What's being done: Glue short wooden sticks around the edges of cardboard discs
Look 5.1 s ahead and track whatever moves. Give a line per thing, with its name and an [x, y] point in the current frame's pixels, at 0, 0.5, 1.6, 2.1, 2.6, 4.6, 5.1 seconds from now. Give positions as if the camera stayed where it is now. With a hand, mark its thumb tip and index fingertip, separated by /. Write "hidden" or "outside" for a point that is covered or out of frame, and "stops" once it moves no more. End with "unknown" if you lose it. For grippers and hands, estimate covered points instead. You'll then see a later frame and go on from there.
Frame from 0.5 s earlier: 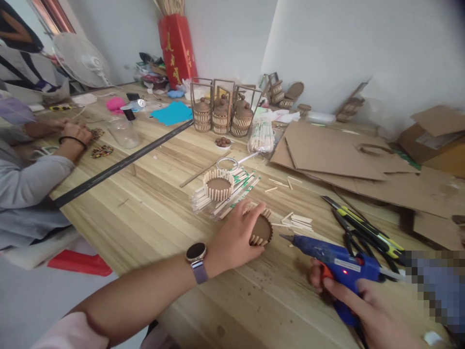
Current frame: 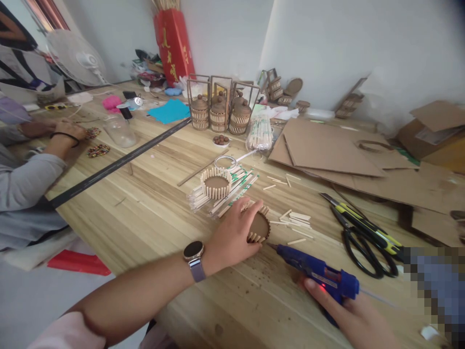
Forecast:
blue hot glue gun: [320, 272] [314, 273] [313, 272] [312, 272] [312, 272] [287, 288] [287, 288]
right hand: [304, 280]/[299, 276] [300, 278]/[295, 269] [299, 276]/[294, 269] [298, 275]/[293, 270] [298, 275]/[294, 271] [307, 293]/[317, 315] [300, 244]/[291, 245]

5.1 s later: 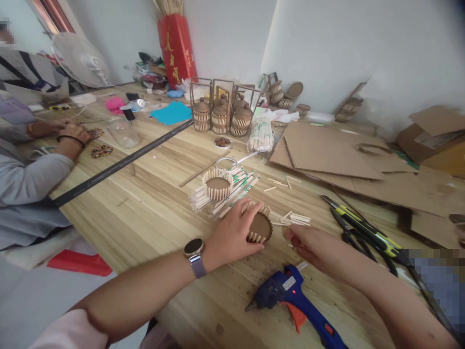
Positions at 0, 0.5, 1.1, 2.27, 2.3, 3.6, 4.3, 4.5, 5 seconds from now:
short wooden stick: [292, 244] [281, 241] [267, 237] [266, 239] [266, 239] [266, 244] [266, 243] hidden hidden
right hand: [300, 246]/[292, 247] [286, 234]/[284, 240] [274, 234]/[270, 235] [275, 237]/[270, 240] [275, 237]/[270, 240] [274, 244]/[269, 247] [271, 243]/[264, 246] stops

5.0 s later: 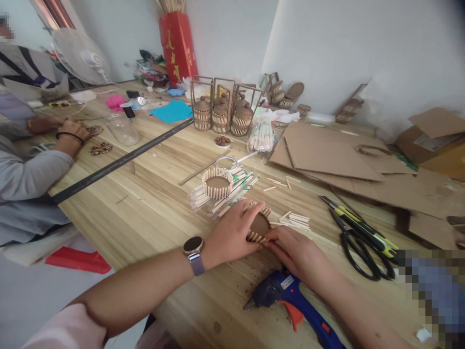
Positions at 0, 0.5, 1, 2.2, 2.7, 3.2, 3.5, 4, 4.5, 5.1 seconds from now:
blue hot glue gun: [286, 288] [286, 288] [286, 288] [301, 284] [335, 273] [372, 262] [329, 256] [317, 270] [312, 271] [310, 270]
right hand: [269, 241]/[263, 244] [269, 240]/[264, 243] [277, 239]/[270, 236] [311, 302]/[309, 292] unknown

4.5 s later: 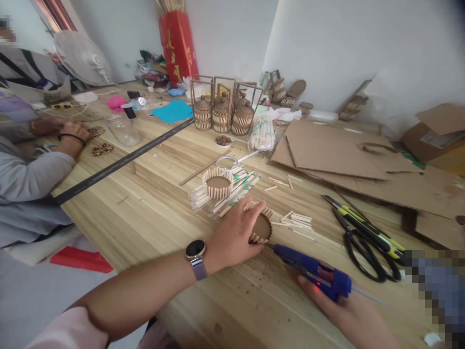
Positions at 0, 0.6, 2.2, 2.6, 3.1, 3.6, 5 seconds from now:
blue hot glue gun: [315, 272] [313, 272] [312, 272] [320, 269] [314, 283] [300, 284] [297, 288]
short wooden stick: [304, 235] [304, 235] [304, 235] [304, 235] [304, 235] [304, 235] [269, 240]
right hand: [303, 276]/[297, 271] [302, 273]/[297, 270] [300, 272]/[296, 274] [304, 268]/[298, 264] [313, 281]/[315, 300] [313, 290]/[331, 311] [275, 239]/[269, 244]

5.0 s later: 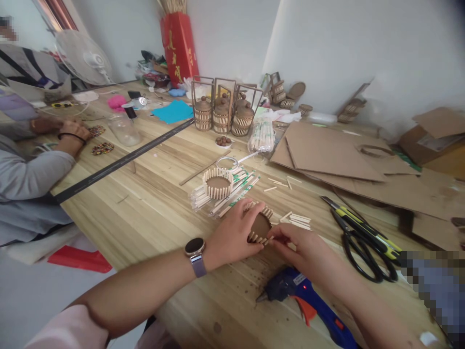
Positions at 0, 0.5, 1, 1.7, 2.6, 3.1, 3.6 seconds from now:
blue hot glue gun: [296, 286] [296, 286] [296, 286] [296, 286] [297, 284] [312, 268] [363, 273]
right hand: [274, 239]/[269, 244] [270, 239]/[265, 244] [270, 238]/[266, 246] [269, 237]/[264, 244] [320, 322]/[326, 318] [324, 293]/[324, 293] [344, 282]/[337, 291]

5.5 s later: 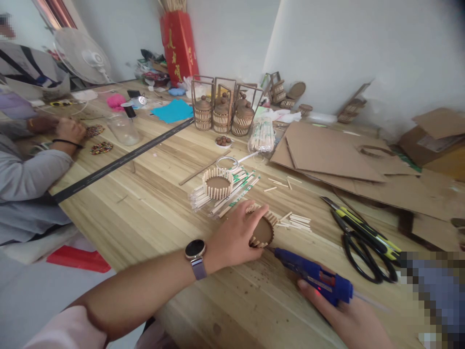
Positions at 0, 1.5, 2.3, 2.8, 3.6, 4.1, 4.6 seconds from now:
blue hot glue gun: [317, 277] [319, 276] [304, 291] [298, 285] stops
short wooden stick: hidden hidden hidden hidden [283, 231] [274, 243] [269, 245]
right hand: [303, 278]/[299, 271] [301, 278]/[298, 274] [299, 293]/[312, 318] [298, 239]/[292, 242] [289, 235]/[282, 236] [279, 242]/[275, 247] [272, 243]/[271, 250]

